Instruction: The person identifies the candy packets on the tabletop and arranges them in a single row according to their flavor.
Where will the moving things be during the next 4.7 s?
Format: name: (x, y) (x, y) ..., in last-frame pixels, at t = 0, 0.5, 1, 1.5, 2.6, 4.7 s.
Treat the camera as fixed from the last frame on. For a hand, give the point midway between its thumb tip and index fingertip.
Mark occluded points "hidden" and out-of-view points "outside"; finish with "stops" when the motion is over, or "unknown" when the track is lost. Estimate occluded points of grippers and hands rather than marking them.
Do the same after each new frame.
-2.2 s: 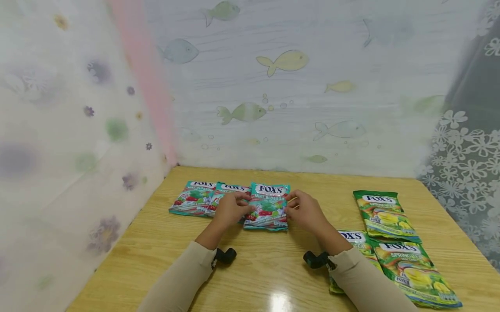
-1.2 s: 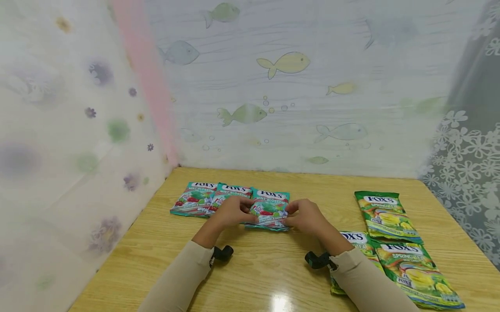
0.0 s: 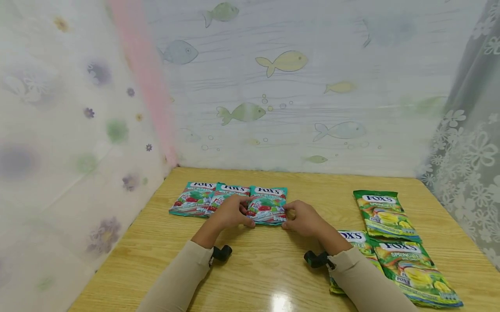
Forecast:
left hand: (254, 211) (254, 211) (255, 211) (268, 209) (307, 201) (362, 209)
right hand: (280, 216) (280, 216) (280, 216) (285, 210) (344, 197) (401, 205)

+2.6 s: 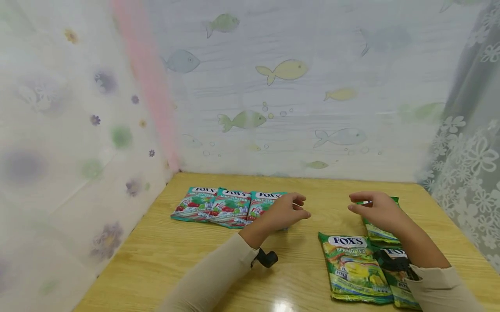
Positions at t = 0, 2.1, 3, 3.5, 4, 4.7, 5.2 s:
green Fox's candy packet: (380, 227) (386, 220) (385, 218) (383, 215) (375, 210) (350, 207) (333, 205)
left hand: (308, 206) (363, 214) (371, 214) (368, 211) (360, 210) (332, 206) (313, 201)
right hand: (345, 202) (402, 209) (402, 210) (400, 208) (392, 204) (365, 202) (348, 202)

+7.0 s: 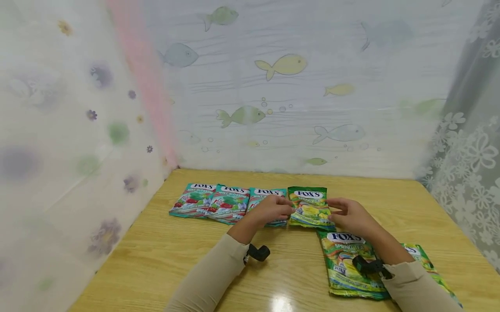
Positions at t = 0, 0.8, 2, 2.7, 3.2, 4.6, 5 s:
left hand: (292, 206) (294, 209) (293, 210) (307, 224) (315, 237) (325, 250) (325, 249)
right hand: (324, 208) (324, 209) (325, 210) (333, 213) (344, 221) (359, 241) (359, 243)

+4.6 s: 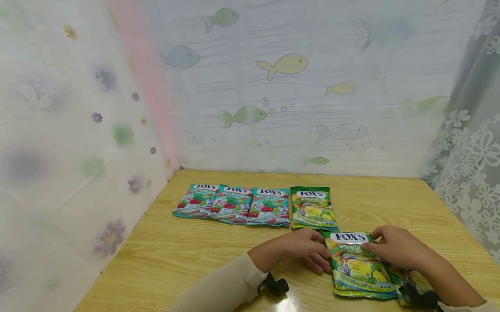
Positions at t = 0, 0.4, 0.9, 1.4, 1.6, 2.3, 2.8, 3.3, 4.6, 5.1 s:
green Fox's candy packet: (358, 263) (357, 263) (360, 262) (364, 253) (366, 244) (365, 217) (359, 209) (361, 211) (356, 214) (357, 215)
left hand: (328, 249) (328, 248) (331, 250) (333, 236) (335, 227) (337, 204) (336, 199) (337, 201) (337, 204) (337, 206)
right hand: (363, 241) (363, 242) (365, 240) (370, 229) (373, 220) (377, 203) (375, 199) (377, 203) (373, 208) (372, 209)

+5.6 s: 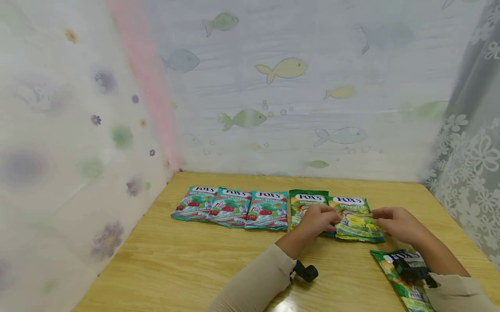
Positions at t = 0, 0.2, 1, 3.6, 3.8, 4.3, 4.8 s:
green Fox's candy packet: (406, 281) (406, 281) (406, 281) (423, 276) (423, 272) (419, 254) (412, 231)
left hand: (337, 213) (337, 213) (346, 219) (399, 278) (400, 275) (398, 257) (391, 235)
right hand: (370, 215) (369, 216) (372, 213) (425, 257) (426, 254) (425, 233) unknown

